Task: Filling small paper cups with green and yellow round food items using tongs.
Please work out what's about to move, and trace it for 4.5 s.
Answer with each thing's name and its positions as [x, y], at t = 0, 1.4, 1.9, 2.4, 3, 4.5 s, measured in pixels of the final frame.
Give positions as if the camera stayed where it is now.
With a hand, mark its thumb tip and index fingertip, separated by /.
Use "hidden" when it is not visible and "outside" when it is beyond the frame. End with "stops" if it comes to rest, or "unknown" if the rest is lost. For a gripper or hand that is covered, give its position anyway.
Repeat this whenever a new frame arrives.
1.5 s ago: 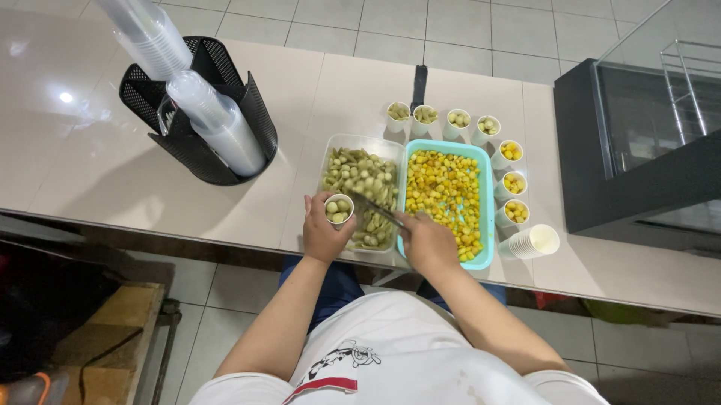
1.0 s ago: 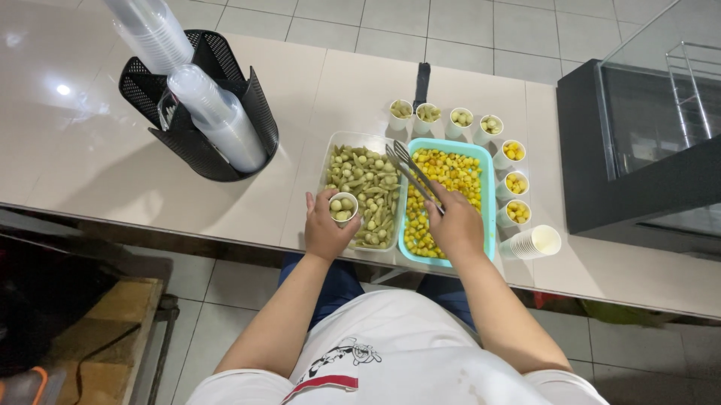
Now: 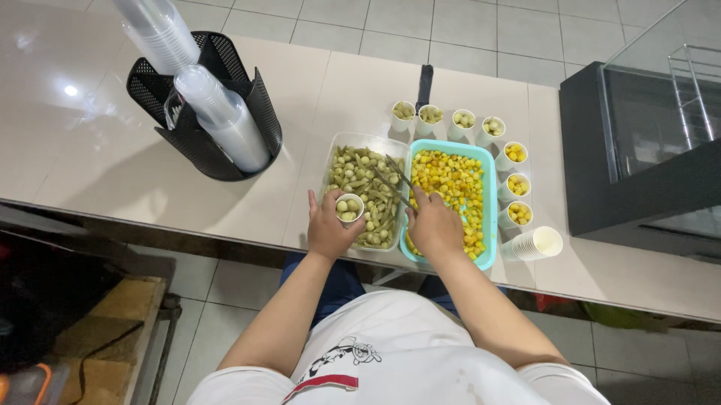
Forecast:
metal tongs: [398, 185] [406, 217] [373, 226] [402, 187] [388, 192] [394, 199]
right hand: [409, 210]/[416, 188] [430, 244]/[427, 220] [392, 245]/[376, 227] [420, 219]/[416, 196] [403, 218]/[401, 203] [409, 224]/[407, 205]

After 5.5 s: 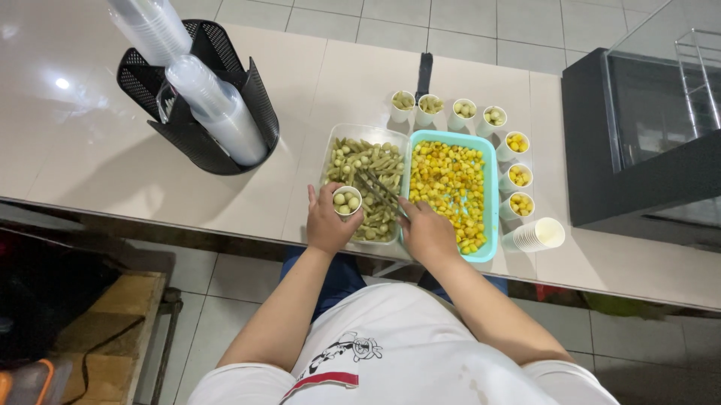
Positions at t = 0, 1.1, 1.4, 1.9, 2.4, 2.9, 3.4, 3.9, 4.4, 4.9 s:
metal tongs: [382, 195] [403, 205] [389, 214] [389, 231] [371, 209] [400, 170] [388, 185] [399, 222] [380, 229] [410, 174]
right hand: [399, 220]/[400, 200] [426, 233]/[427, 209] [415, 243]/[412, 217] [419, 246]/[407, 234] [392, 233]/[378, 210] [419, 201]/[416, 179] [405, 209]/[399, 196] [423, 240]/[414, 223] [391, 243]/[386, 229] [424, 203]/[424, 183]

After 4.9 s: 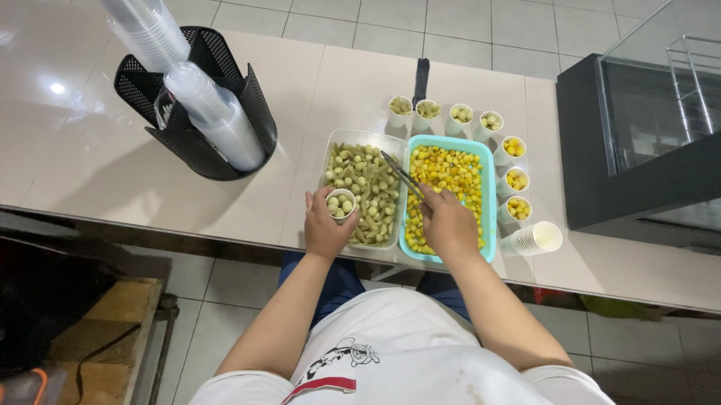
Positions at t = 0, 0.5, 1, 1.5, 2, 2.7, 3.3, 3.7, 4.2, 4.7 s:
white paper cup of green balls: [340, 205] [341, 204] [341, 206] [342, 206] [343, 206] [344, 204] [338, 205] [352, 212] [360, 218] [370, 222]
metal tongs: [407, 179] [393, 205] [390, 166] [386, 164] [386, 176] [391, 212] [398, 214] [386, 231] [396, 225] [391, 231]
left hand: [357, 210]/[332, 188] [356, 210]/[333, 189] [357, 212]/[334, 191] [357, 213]/[334, 192] [358, 212]/[335, 191] [360, 214]/[338, 191] [356, 211]/[333, 189] [369, 221]/[348, 197] [377, 228]/[357, 202] [386, 233]/[368, 206]
right hand: [421, 207]/[421, 187] [412, 227]/[409, 207] [401, 191]/[406, 173] [394, 197]/[398, 175] [399, 203]/[401, 184] [411, 243]/[412, 217] [416, 245]/[424, 216] [391, 259]/[405, 222] [400, 247]/[406, 221] [392, 269]/[398, 221]

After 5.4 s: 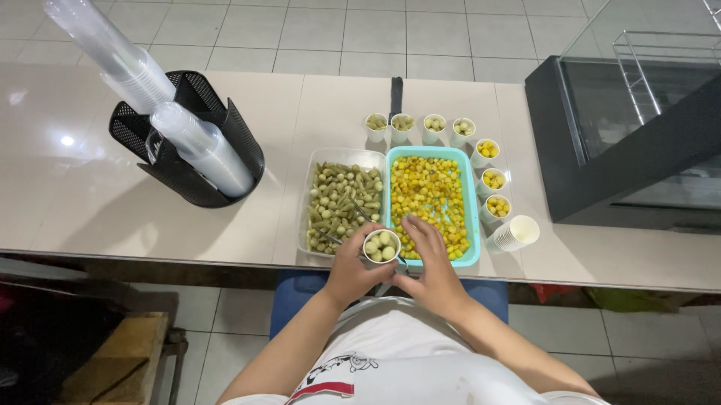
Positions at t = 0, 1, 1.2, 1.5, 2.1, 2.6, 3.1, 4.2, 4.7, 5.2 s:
white paper cup of green balls: [381, 246] [405, 253] [406, 258] [408, 261] [412, 256] [441, 249] [515, 268] [586, 223] [569, 197] [534, 214]
left hand: [393, 264]/[383, 229] [413, 279]/[408, 229] [411, 284]/[411, 238] [412, 288]/[413, 244] [412, 282]/[414, 238] [442, 271]/[449, 230] [516, 290]/[531, 251] [586, 241]/[601, 197] [550, 204]/[556, 172] [541, 199]/[548, 170]
right hand: [390, 279]/[404, 221] [402, 274]/[413, 229] [405, 280]/[416, 233] [405, 284]/[417, 236] [408, 279]/[418, 236] [436, 272]/[449, 228] [504, 290]/[528, 250] [572, 238]/[605, 207] [555, 207]/[584, 182] [524, 221]/[542, 202]

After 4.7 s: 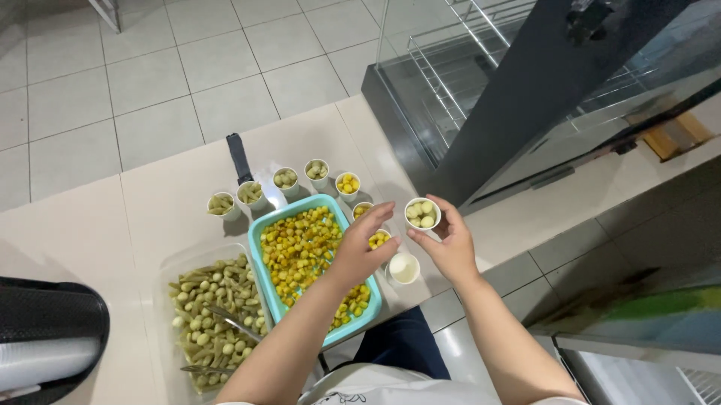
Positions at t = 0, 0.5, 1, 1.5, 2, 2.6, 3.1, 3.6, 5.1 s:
white paper cup of green balls: [421, 215] [410, 224] [409, 228] [407, 231] [412, 227] stops
stack of white paper cups: [402, 270] [402, 270] [402, 270] [402, 270] [402, 270] [409, 269] [346, 319] [318, 377] [321, 373]
empty white paper cup: [403, 268] [403, 268] [403, 268] [403, 268] [403, 268] [408, 263] [342, 312] [312, 369] [286, 400]
left hand: [398, 243]/[393, 205] [391, 238]/[387, 204] [390, 239]/[385, 205] [391, 240]/[388, 205] [390, 252]/[386, 218] [358, 259]/[354, 230] [308, 339]/[307, 316] [283, 400]/[285, 396] outside/[292, 354]
right hand: [411, 234]/[426, 198] [402, 240]/[412, 213] [399, 241]/[410, 218] [404, 247]/[416, 219] [410, 287]/[431, 255] [392, 281]/[413, 250] [336, 352]/[341, 287] [322, 394]/[324, 321] [324, 401]/[320, 340]

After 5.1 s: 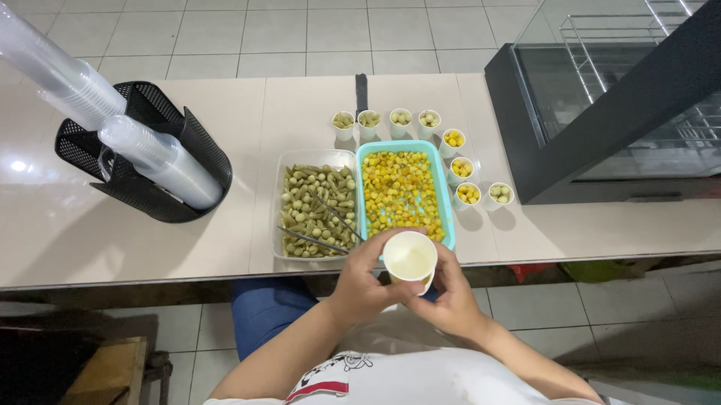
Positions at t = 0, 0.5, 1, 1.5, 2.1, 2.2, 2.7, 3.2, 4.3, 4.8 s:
stack of white paper cups: [412, 273] [429, 254] [470, 244] [545, 252] [541, 233] [532, 231] [509, 231] [511, 234] [521, 235] [521, 235]
empty white paper cup: [409, 258] [378, 240] [416, 236] [491, 243] [485, 224] [478, 220] [470, 216] [469, 216] [464, 218] [428, 225]
left hand: [422, 287]/[416, 231] [393, 262]/[378, 222] [424, 262]/[414, 222] [489, 271]/[487, 231] [482, 253]/[478, 214] [477, 250]/[472, 210] [470, 245]/[463, 207] [469, 246]/[464, 207] [464, 247]/[458, 211] [432, 255]/[427, 216]
right hand: [407, 297]/[422, 245] [414, 274]/[433, 231] [444, 267]/[468, 227] [504, 271]/[538, 239] [502, 253]/[532, 229] [495, 249]/[526, 226] [480, 248]/[509, 229] [481, 249]/[510, 237] [481, 271]/[492, 267] [460, 250]/[479, 223]

